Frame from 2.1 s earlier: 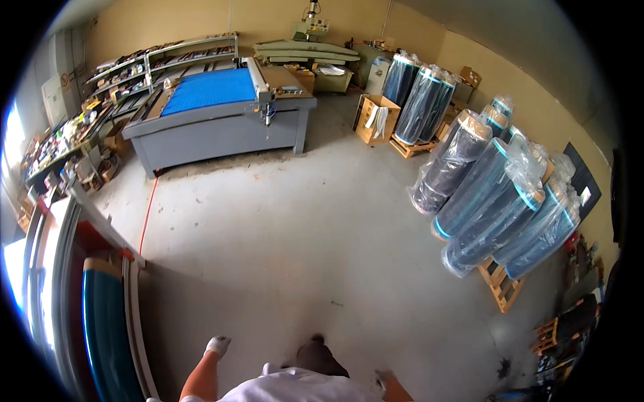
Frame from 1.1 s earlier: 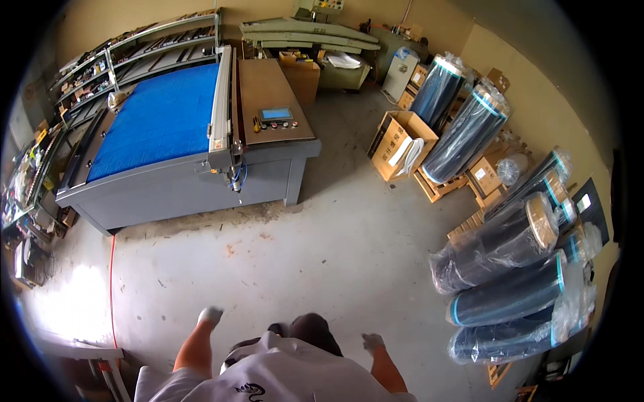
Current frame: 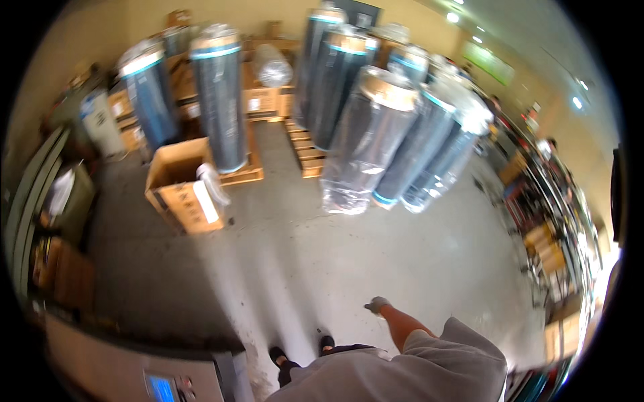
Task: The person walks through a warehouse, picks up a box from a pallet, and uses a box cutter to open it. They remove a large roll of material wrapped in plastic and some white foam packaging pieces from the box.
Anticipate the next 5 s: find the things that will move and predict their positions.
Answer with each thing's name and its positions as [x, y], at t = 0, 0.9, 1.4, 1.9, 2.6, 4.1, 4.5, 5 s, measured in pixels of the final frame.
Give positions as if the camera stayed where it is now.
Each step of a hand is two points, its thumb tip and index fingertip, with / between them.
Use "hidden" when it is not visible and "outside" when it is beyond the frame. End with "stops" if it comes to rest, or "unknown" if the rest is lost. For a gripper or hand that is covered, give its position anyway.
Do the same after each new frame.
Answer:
yellow and black box cutter: hidden [372, 228] [453, 195] [472, 177] [469, 137] hidden [404, 70] [398, 66]
left hand: [164, 389]/[160, 389] [363, 232]/[356, 233] [446, 199]/[441, 200] [468, 181]/[464, 183] [468, 143]/[466, 143] [422, 92]/[422, 94] [404, 73]/[402, 74] [397, 68]/[396, 69]
right hand: [365, 308]/[371, 308] [468, 248]/[464, 252] [479, 295]/[476, 300] [508, 220]/[507, 224] [507, 177]/[508, 180] [431, 75]/[431, 76] [436, 94]/[436, 94] [412, 72]/[412, 74]

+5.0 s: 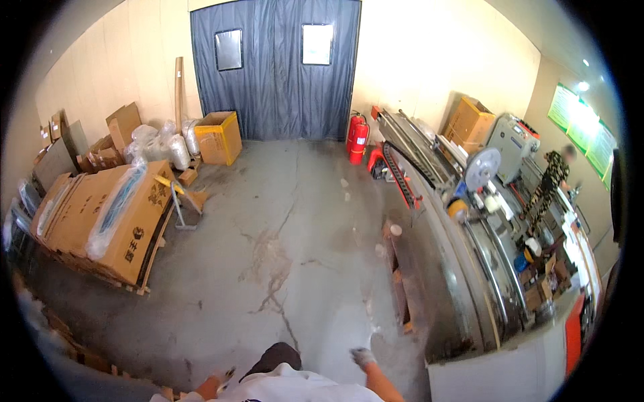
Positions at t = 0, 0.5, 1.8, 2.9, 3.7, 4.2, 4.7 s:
yellow and black box cutter: [229, 374] [254, 234] [289, 80] [233, 90] [264, 86] [269, 84] [274, 79]
blue door curtain panel with window: [234, 72] [234, 72] [234, 72] [219, 119] hidden hidden hidden
blue door curtain panel with window: [314, 70] [314, 70] [314, 70] [315, 60] [327, 80] hidden hidden
left hand: [240, 371]/[237, 372] [265, 238]/[257, 242] [291, 82]/[286, 82] [234, 90]/[231, 90] [263, 86]/[261, 87] [271, 84]/[268, 86] [276, 79]/[274, 80]
right hand: [357, 350]/[357, 353] [399, 267]/[402, 272] [327, 98]/[328, 99] [310, 50]/[318, 52] [318, 84]/[320, 86] [298, 76]/[299, 77] [305, 80]/[306, 82]

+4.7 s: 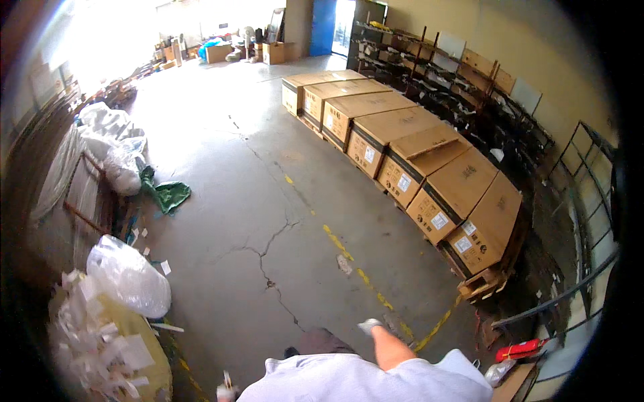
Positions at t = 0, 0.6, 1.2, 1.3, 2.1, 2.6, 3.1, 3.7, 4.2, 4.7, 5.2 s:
yellow and black box cutter: [227, 382] [192, 268] [175, 149] [175, 133] [156, 137] [159, 79] [150, 83] [164, 88] [126, 98] [116, 103] [115, 108]
full plastic bag of white foam blocks: [113, 123] [113, 123] [113, 123] [113, 123] [113, 123] [113, 123] [113, 123] [108, 125] [106, 111] [105, 104] [110, 135]
left hand: [234, 380]/[229, 380] [199, 271]/[195, 277] [179, 148]/[176, 153] [179, 132]/[176, 137] [160, 135]/[158, 139] [159, 79]/[158, 78] [125, 101]/[121, 103] [98, 118]/[97, 119] [110, 102]/[110, 102] [106, 96]/[106, 96] [109, 119]/[109, 121]
right hand: [356, 327]/[363, 328] [291, 208]/[297, 212] [265, 152]/[269, 157] [262, 145]/[265, 150] [182, 95]/[183, 97] [160, 80]/[159, 83] [150, 83]/[150, 84] [163, 88]/[164, 89] [125, 100]/[124, 100] [115, 103]/[113, 105] [115, 107]/[115, 109]

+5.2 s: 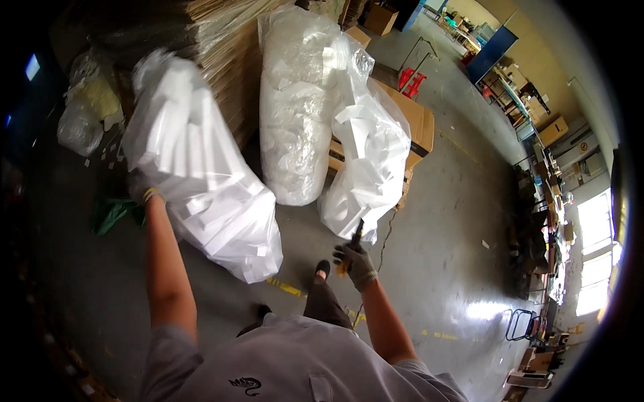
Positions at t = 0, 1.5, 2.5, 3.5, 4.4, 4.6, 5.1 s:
yellow and black box cutter: [350, 249] [417, 205] [356, 98] [206, 365] [81, 374] [45, 323] [21, 203]
full plastic bag of white foam blocks: [201, 173] [174, 178] stops
large roll-shaped bundle in clear plastic: [297, 109] [312, 71] [279, 117] outside hidden hidden hidden
left hand: [147, 164]/[143, 163] [283, 67]/[279, 64] [247, 195]/[238, 187] outside unknown
right hand: [347, 248]/[345, 246] [414, 203]/[414, 202] [346, 94]/[346, 93] [185, 375]/[189, 369] [73, 373]/[76, 373] [43, 328]/[45, 329] [17, 201]/[19, 202]

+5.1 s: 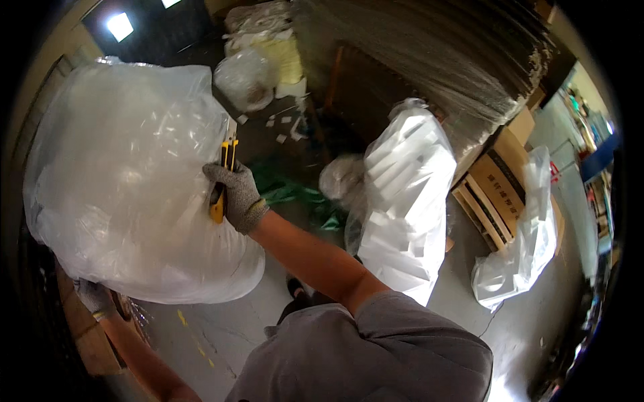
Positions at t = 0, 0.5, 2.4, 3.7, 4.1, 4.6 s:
yellow and black box cutter: [223, 177] [343, 51] [297, 368] outside outside [489, 384]
full plastic bag of white foam blocks: [404, 201] [404, 201] [458, 210] [487, 233] [507, 235] [527, 236]
large roll-shaped bundle in clear plastic: [139, 186] [262, 49] [332, 93] stops
left hand: [92, 275]/[85, 264] [182, 62]/[186, 58] [471, 178]/[473, 174] [465, 158]/[456, 142] [511, 203]/[506, 189] [534, 177]/[520, 168]
right hand: [209, 167]/[211, 169] [339, 42]/[341, 46] [311, 364]/[310, 368] outside outside [501, 391]/[499, 392]

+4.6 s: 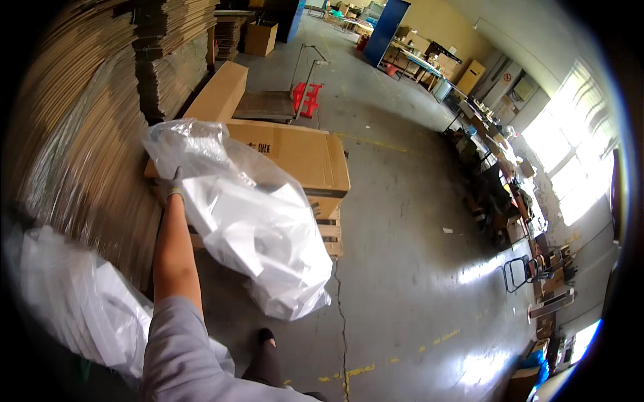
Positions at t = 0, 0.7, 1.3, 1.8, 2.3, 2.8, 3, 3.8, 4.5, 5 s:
yellow and black box cutter: outside [387, 304] [397, 323] [411, 318] [446, 301] [460, 270] [461, 235] [455, 171] [436, 151] [417, 129]
plastic bag of white foam pieces with round holes: [247, 221] [192, 209] [125, 249] [144, 248] [170, 259] stops
left hand: [187, 170]/[162, 180] [76, 94]/[81, 89] [29, 273]/[32, 287] [148, 282]/[126, 292] [328, 273]/[316, 273] [362, 213]/[357, 215] [389, 179]/[383, 180] [418, 208]/[414, 214] [412, 225]/[410, 232] [378, 130]/[372, 134]
right hand: outside [382, 302]/[382, 300] [389, 322]/[392, 322] [406, 315]/[408, 315] [441, 297]/[443, 299] [456, 264]/[456, 266] [458, 232]/[459, 234] [450, 169]/[451, 171] [433, 151]/[435, 154] [417, 131]/[418, 132]

